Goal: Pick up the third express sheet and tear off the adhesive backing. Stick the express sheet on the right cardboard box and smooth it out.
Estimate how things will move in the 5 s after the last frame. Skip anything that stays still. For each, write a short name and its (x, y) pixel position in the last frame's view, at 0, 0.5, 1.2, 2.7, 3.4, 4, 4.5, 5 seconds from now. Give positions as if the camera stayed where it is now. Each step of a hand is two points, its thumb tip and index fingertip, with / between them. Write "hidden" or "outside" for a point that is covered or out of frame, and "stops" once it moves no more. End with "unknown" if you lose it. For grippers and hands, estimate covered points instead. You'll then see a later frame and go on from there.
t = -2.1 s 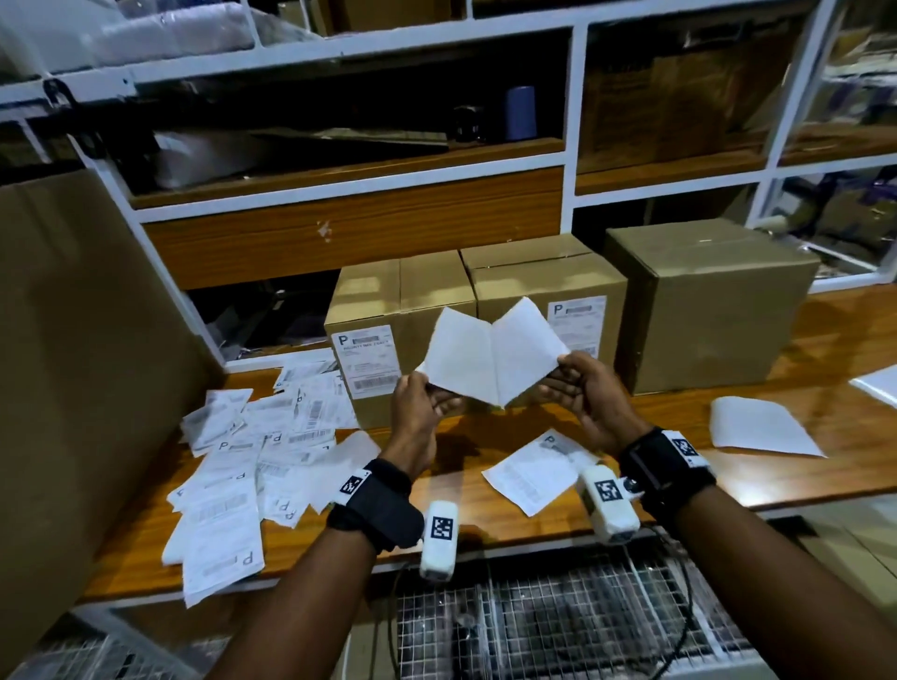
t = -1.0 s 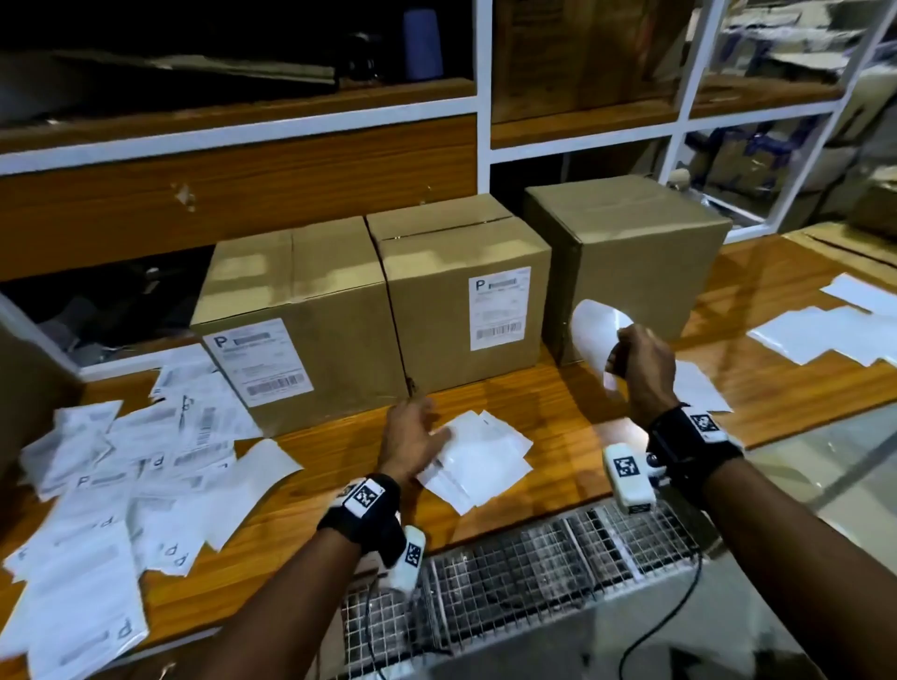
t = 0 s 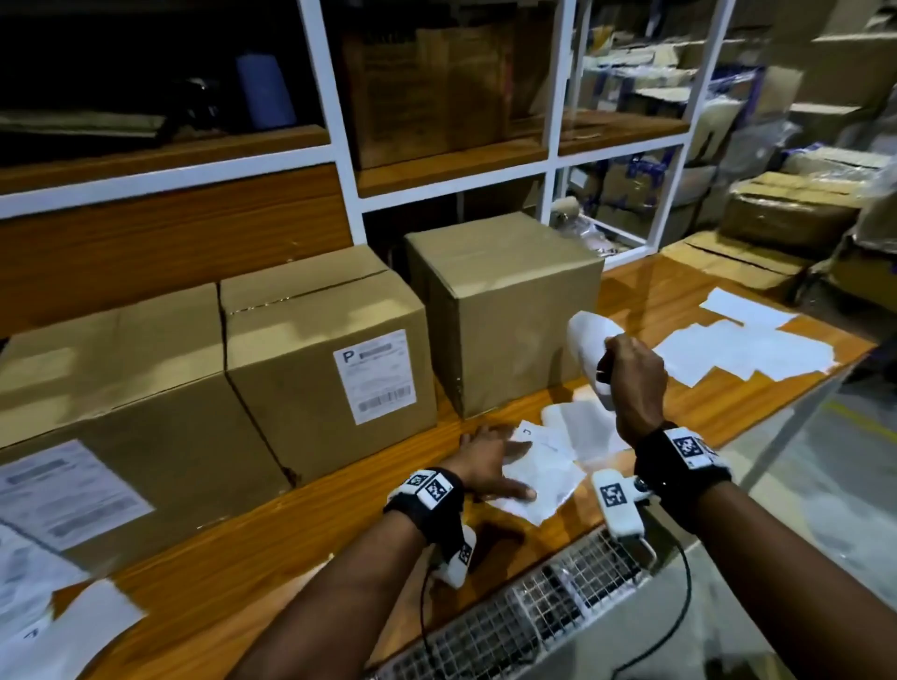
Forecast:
white printed shipping label: (591, 346) (546, 374) (529, 378) (549, 413) (516, 348) (505, 339) stops
spare shipping label sheet: (540, 443) (502, 493) stops
left hand: (533, 488)/(528, 443) (499, 321)/(555, 346) (475, 315)/(531, 339) (526, 376)/(522, 390) (486, 316)/(478, 324) (482, 305)/(472, 315) (482, 306)/(472, 315) (478, 306)/(465, 307)
right hand: (613, 343)/(601, 366) (559, 341)/(546, 361) (557, 333)/(557, 328) (567, 368)/(573, 375) (531, 306)/(535, 299) (525, 299)/(530, 296) stops

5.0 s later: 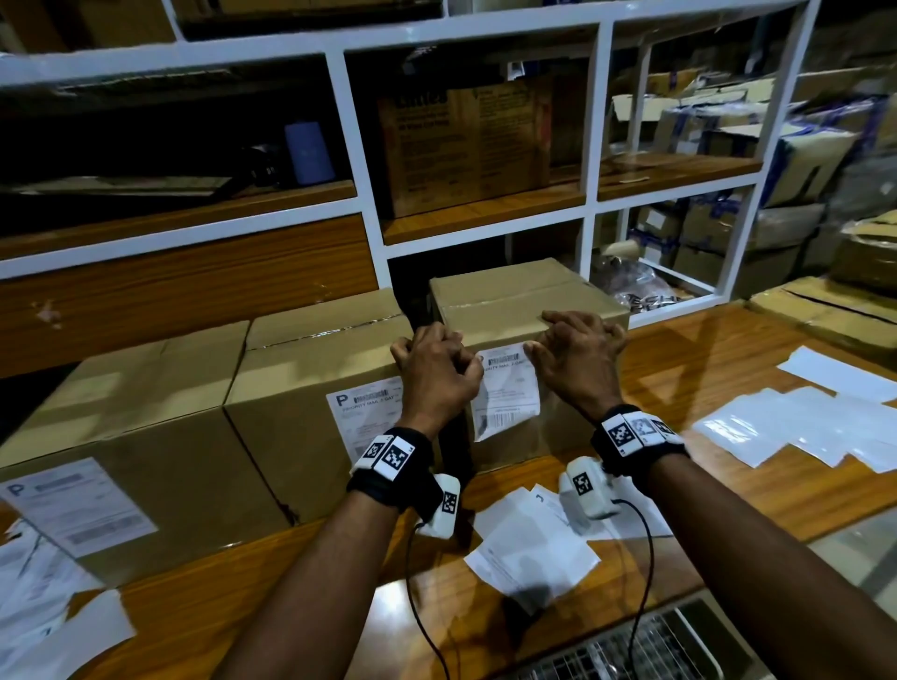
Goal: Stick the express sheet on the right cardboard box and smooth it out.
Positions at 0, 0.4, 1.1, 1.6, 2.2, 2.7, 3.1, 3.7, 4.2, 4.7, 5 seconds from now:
white printed shipping label: (505, 390) (502, 389) (499, 389) (496, 388) (475, 401) (464, 389) (487, 409) (478, 386) stops
brown cardboard box: (526, 356) (526, 356) (526, 356) (527, 356) (501, 367) stops
left hand: (479, 356)/(468, 356) (476, 361)/(462, 367) (478, 351)/(471, 331) (467, 346)/(465, 337) (445, 353)/(446, 344) (441, 339)/(455, 337) stops
right hand: (529, 346)/(542, 350) (528, 342)/(548, 325) (517, 349)/(535, 328) (567, 321)/(601, 295) (563, 323)/(587, 301) (486, 368)/(531, 344) (446, 358)/(494, 348) (470, 388)/(515, 380) (495, 436)/(536, 447) (442, 429)/(487, 433) (458, 427)/(502, 426)

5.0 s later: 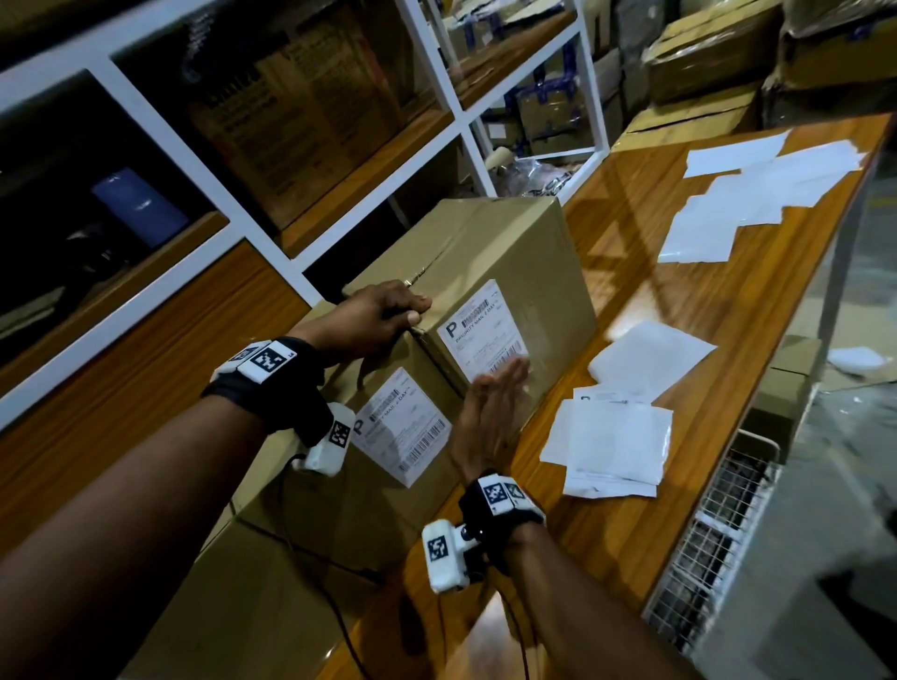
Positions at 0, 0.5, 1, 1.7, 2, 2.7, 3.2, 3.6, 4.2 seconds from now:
white printed shipping label: (482, 335) (480, 336) (482, 337) (480, 334) (507, 347) (485, 344) stops
left hand: (418, 313)/(429, 305) (419, 313)/(431, 307) (418, 314)/(430, 306) (419, 311)/(430, 306) (417, 313)/(428, 307) (459, 328)/(430, 309) (463, 321)/(431, 307) (475, 353)/(431, 299) (507, 397)/(446, 306)
right hand: (490, 376)/(520, 355) (508, 366)/(532, 353) (478, 406)/(508, 385) (502, 356)/(527, 344) (458, 293)/(490, 262) (487, 290)/(495, 238) (499, 263)/(498, 241) (511, 333)/(502, 243) (534, 339)/(507, 242)

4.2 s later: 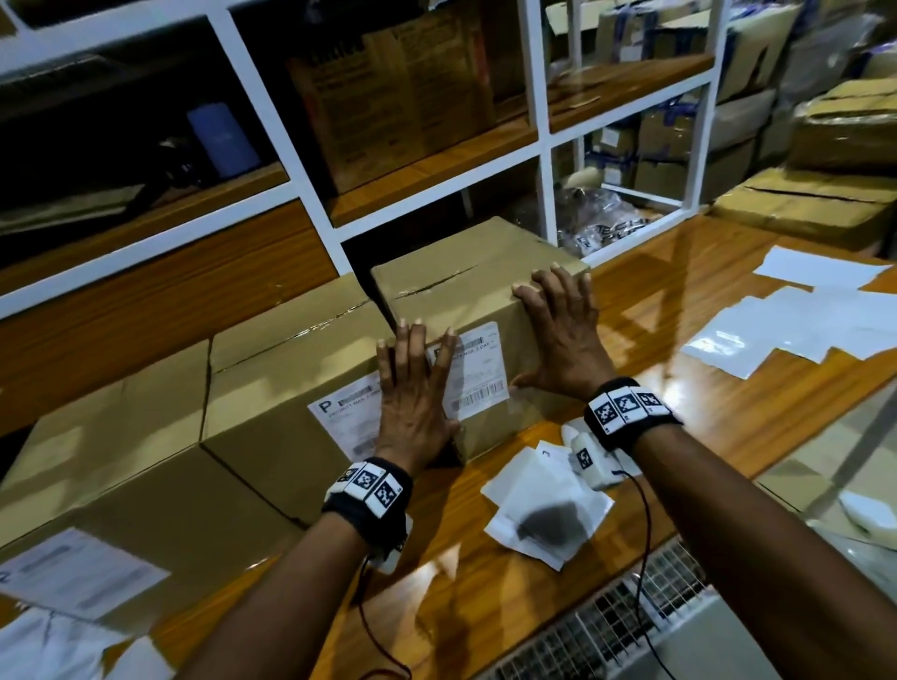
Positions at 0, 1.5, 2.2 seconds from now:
brown cardboard box: (486, 327) (492, 329) (468, 350)
left hand: (469, 428)/(442, 330) (430, 426)/(432, 330) (271, 466)/(224, 431)
right hand: (514, 386)/(522, 290) (505, 403)/(513, 286) (434, 387)/(449, 337)

